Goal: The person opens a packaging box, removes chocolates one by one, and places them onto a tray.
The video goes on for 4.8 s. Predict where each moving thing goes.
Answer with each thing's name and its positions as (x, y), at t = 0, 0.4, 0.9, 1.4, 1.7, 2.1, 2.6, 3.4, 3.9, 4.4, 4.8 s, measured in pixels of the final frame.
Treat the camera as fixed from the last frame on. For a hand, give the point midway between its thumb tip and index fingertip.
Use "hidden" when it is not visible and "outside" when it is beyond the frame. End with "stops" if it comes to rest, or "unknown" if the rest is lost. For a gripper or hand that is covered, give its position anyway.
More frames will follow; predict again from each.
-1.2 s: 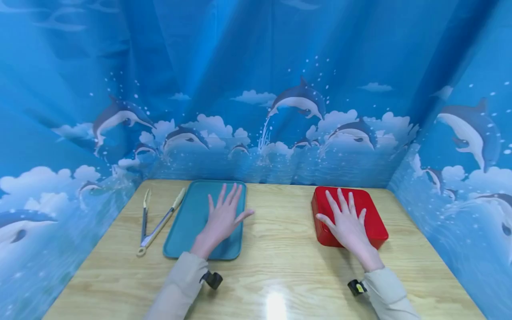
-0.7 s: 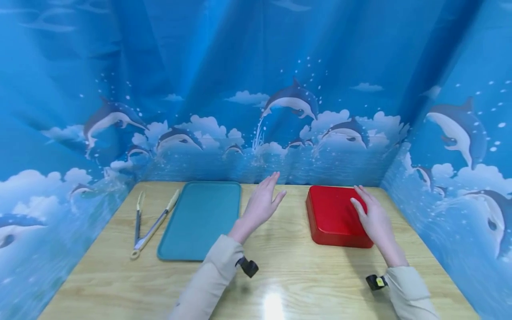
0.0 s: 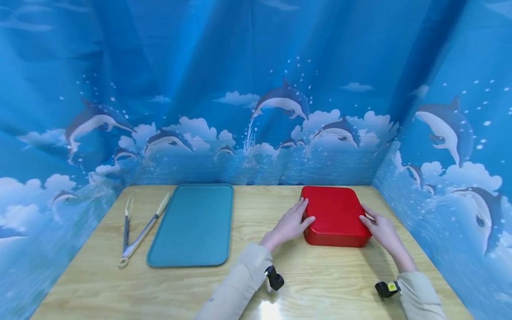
red compartment box: (334, 223) (333, 223) (325, 223) (316, 223) (312, 224) (304, 224) (294, 225) (278, 226) (269, 227) (265, 229) (264, 230)
red square lid: (335, 211) (334, 210) (325, 210) (317, 210) (313, 210) (305, 211) (295, 212) (279, 213) (270, 213) (265, 216) (263, 218)
right hand: (361, 210) (359, 211) (351, 212) (342, 212) (338, 214) (330, 214) (320, 215) (305, 216) (297, 215) (292, 218) (291, 219)

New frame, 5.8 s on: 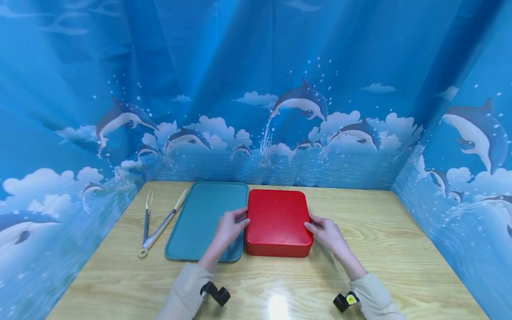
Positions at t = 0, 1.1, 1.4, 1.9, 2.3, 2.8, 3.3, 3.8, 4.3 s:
red square lid: (278, 217) (279, 204) (280, 201) (280, 195) (278, 193) (275, 198) (275, 209) stops
left hand: (248, 214) (247, 198) (246, 195) (244, 191) (243, 189) (245, 195) (245, 201) (242, 195) (241, 194)
right hand: (306, 219) (308, 203) (310, 200) (311, 197) (310, 200) (310, 202) (309, 204) (312, 196) (310, 198)

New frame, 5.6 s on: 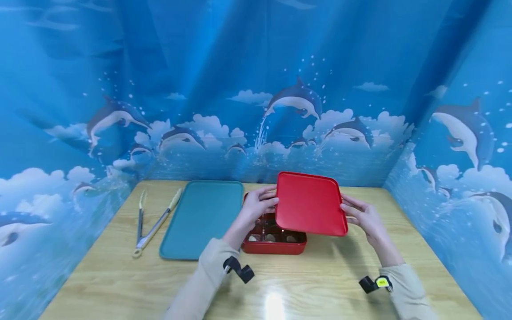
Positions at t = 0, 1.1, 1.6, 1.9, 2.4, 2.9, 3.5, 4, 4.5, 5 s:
red square lid: (310, 204) (349, 223) (348, 230) stops
left hand: (277, 192) (318, 224) unknown
right hand: (341, 199) (376, 222) (375, 228) (375, 229) (365, 214) (328, 205) (299, 215) (297, 220) (297, 220) unknown

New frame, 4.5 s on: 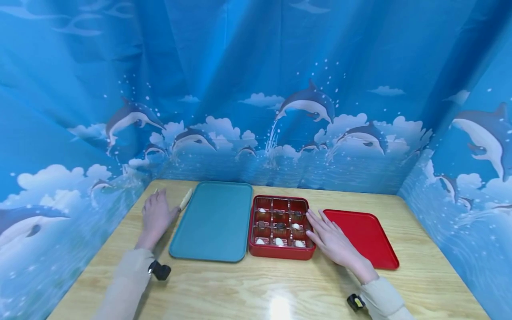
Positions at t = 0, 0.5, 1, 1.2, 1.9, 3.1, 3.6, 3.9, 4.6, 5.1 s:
metal tongs with cream tips: (163, 220) (164, 218) (162, 219) (157, 216) (172, 192) (212, 194) (222, 184) (234, 180) (252, 179) (260, 179)
left hand: (171, 198) (164, 208) (165, 218) (157, 210) (176, 185) (229, 191) (240, 187) (247, 188) (258, 186) (262, 187)

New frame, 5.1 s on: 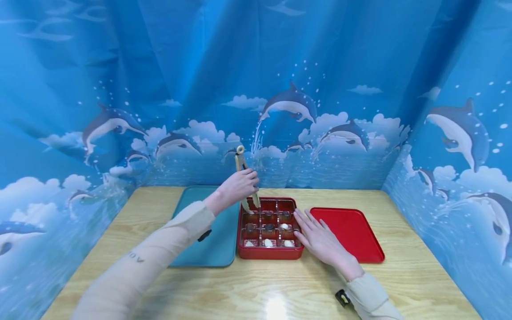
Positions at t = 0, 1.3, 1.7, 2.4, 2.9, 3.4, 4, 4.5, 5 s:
metal tongs with cream tips: (246, 180) (245, 182) (232, 183) (212, 192) (181, 191) (151, 193) (161, 188) (158, 190) (174, 190)
white chocolate piece: (250, 212) (252, 210) (253, 208) (252, 198) (225, 190) (194, 194) stops
left hand: (249, 189) (248, 192) (241, 192) (228, 193) (198, 190) (171, 191) (175, 192) (176, 190) (193, 187)

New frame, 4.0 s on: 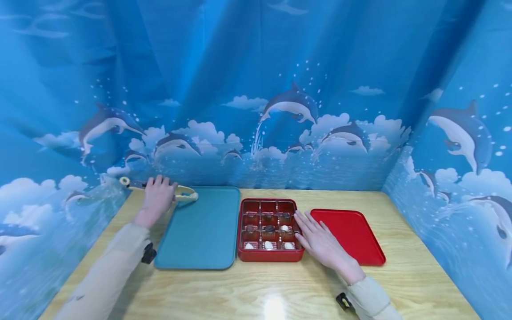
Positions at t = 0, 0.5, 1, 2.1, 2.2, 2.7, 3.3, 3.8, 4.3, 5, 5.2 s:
metal tongs with cream tips: (159, 189) (156, 191) (173, 191) (231, 183) (233, 182) (251, 183) (263, 185) (261, 186) (263, 186) (245, 186) (238, 189)
left hand: (173, 193) (174, 191) (193, 188) (247, 189) (249, 189) (259, 191) (266, 196) (265, 194) (265, 196) (256, 193) (252, 195)

